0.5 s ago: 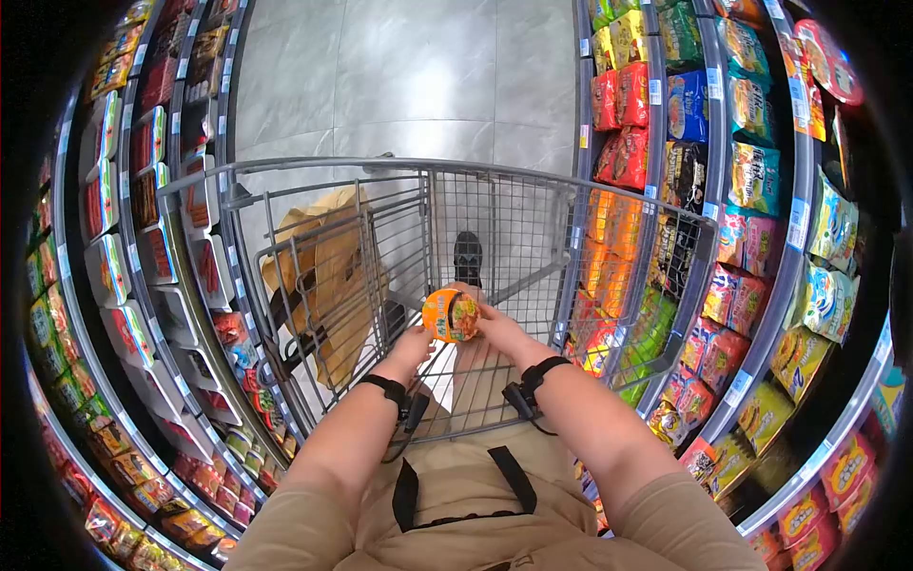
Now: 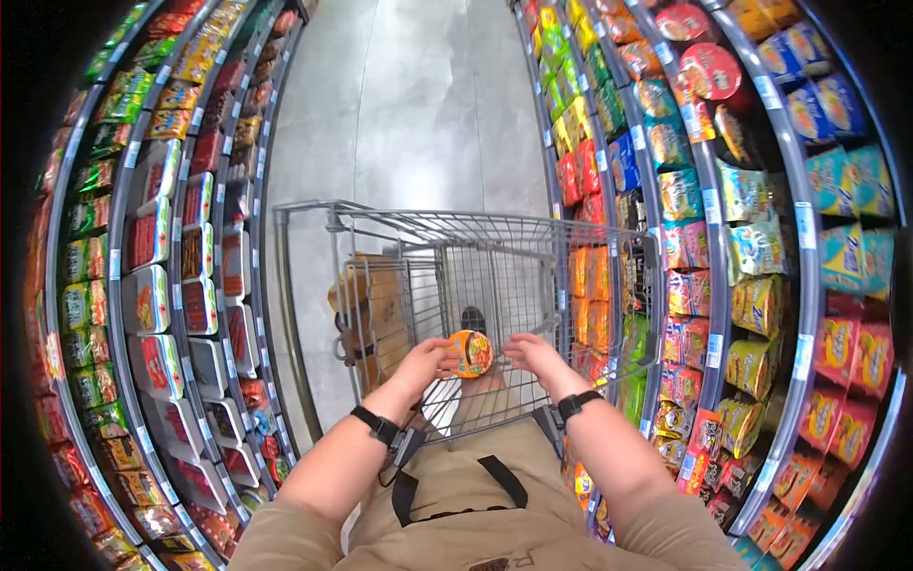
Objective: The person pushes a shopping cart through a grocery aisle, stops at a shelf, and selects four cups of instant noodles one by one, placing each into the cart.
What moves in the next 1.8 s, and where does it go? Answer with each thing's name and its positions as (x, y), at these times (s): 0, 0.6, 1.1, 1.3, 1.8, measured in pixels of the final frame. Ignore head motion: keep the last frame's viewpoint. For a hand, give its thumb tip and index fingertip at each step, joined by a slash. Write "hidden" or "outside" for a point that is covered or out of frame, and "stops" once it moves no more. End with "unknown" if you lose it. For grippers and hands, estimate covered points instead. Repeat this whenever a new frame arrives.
left hand: (443, 349)/(450, 343) (356, 410)/(368, 397) (459, 460)/(475, 446) (543, 499)/(555, 484) (657, 541)/(664, 532)
right hand: (513, 342)/(508, 337) (592, 499)/(587, 484) (614, 552)/(612, 540) outside/(628, 564) outside

